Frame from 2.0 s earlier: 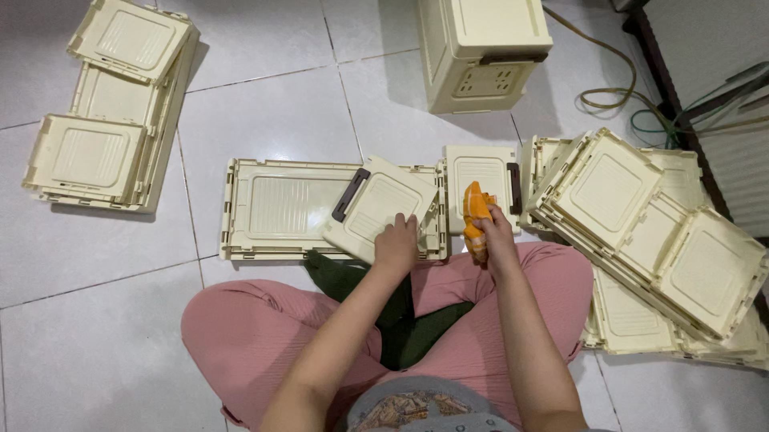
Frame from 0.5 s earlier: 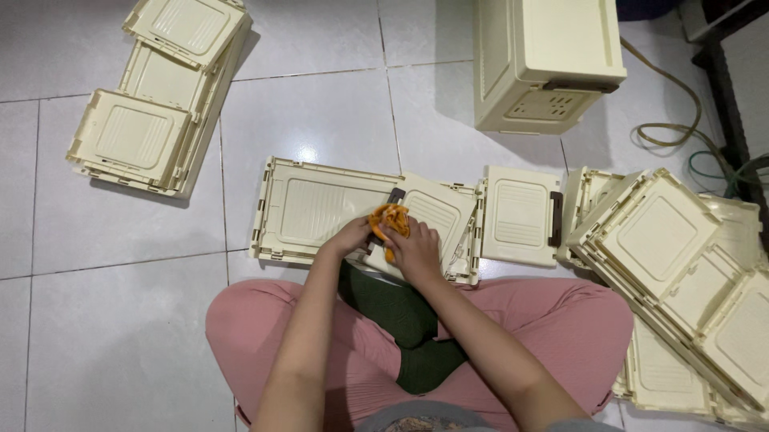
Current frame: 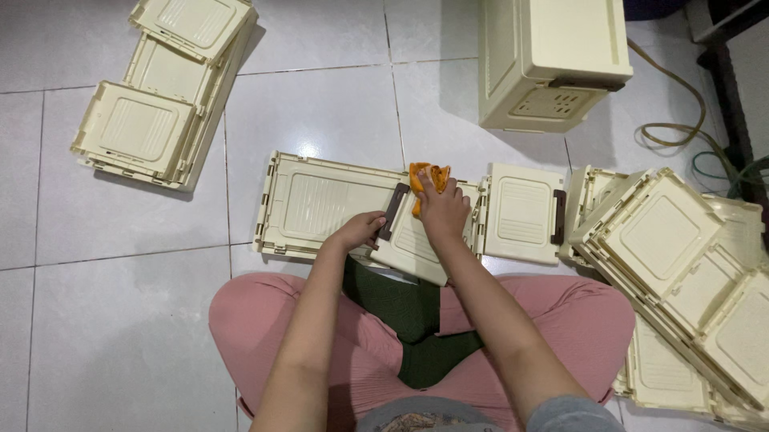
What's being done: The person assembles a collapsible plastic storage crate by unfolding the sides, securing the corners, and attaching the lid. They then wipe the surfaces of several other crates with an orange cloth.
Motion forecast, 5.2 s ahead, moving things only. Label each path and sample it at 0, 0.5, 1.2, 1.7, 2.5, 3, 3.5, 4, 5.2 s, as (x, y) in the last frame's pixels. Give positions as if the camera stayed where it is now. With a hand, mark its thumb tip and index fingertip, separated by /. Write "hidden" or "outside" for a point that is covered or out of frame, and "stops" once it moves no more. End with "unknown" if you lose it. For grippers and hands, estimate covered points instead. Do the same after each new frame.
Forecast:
orange cloth: (428, 184) (398, 248) (427, 258) (401, 244) (430, 203) (455, 245) (430, 251) (459, 187) (465, 210)
left hand: (384, 219)/(390, 218) (385, 221)/(388, 223) (385, 221)/(391, 195) stops
right hand: (421, 195)/(420, 176) (399, 269)/(389, 255) (428, 275)/(421, 264) (397, 258)/(393, 240) (425, 213)/(429, 192) (448, 251)/(456, 233) (429, 261)/(426, 242) (447, 186)/(444, 159) (444, 207)/(465, 186)

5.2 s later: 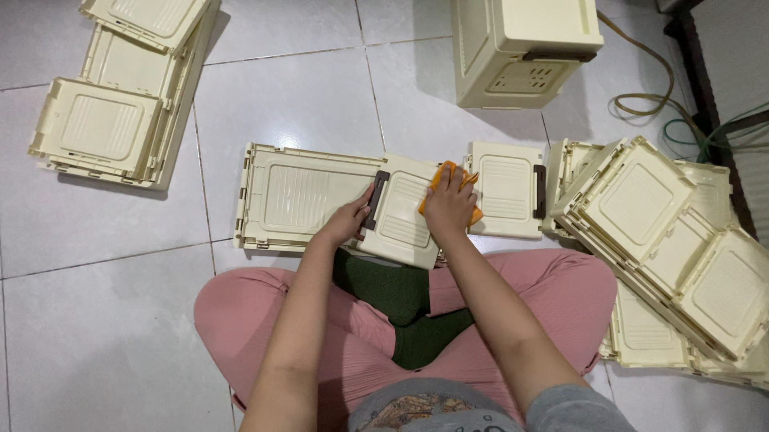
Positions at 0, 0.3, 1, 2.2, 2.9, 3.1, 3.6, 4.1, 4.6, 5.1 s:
orange cloth: (451, 192) (447, 205) (399, 227) (394, 227) (433, 247) (442, 244) (395, 231) (439, 227) (402, 212) (455, 223)
right hand: (429, 191)/(449, 168) (423, 211)/(439, 182) (369, 241)/(382, 209) (388, 255)/(369, 242) (432, 275)/(424, 275) (432, 269)/(429, 271) (389, 264)/(377, 250) (419, 259)/(418, 255) (383, 235)/(379, 227) (430, 246)/(429, 239)

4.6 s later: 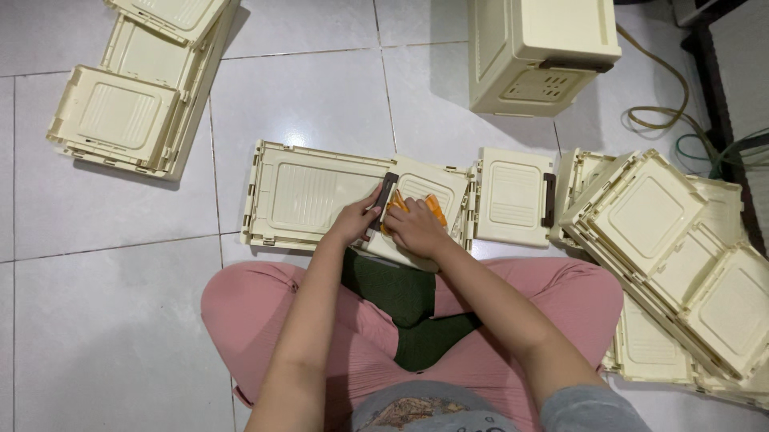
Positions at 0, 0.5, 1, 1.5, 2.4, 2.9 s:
orange cloth: (415, 211) (466, 225) (423, 204) (475, 216) (446, 182) (446, 228)
right hand: (394, 233)/(391, 225) (440, 246)/(439, 239) (394, 223)/(391, 213) (444, 232)/(443, 224) (429, 169)/(437, 163) (423, 221)/(449, 213)

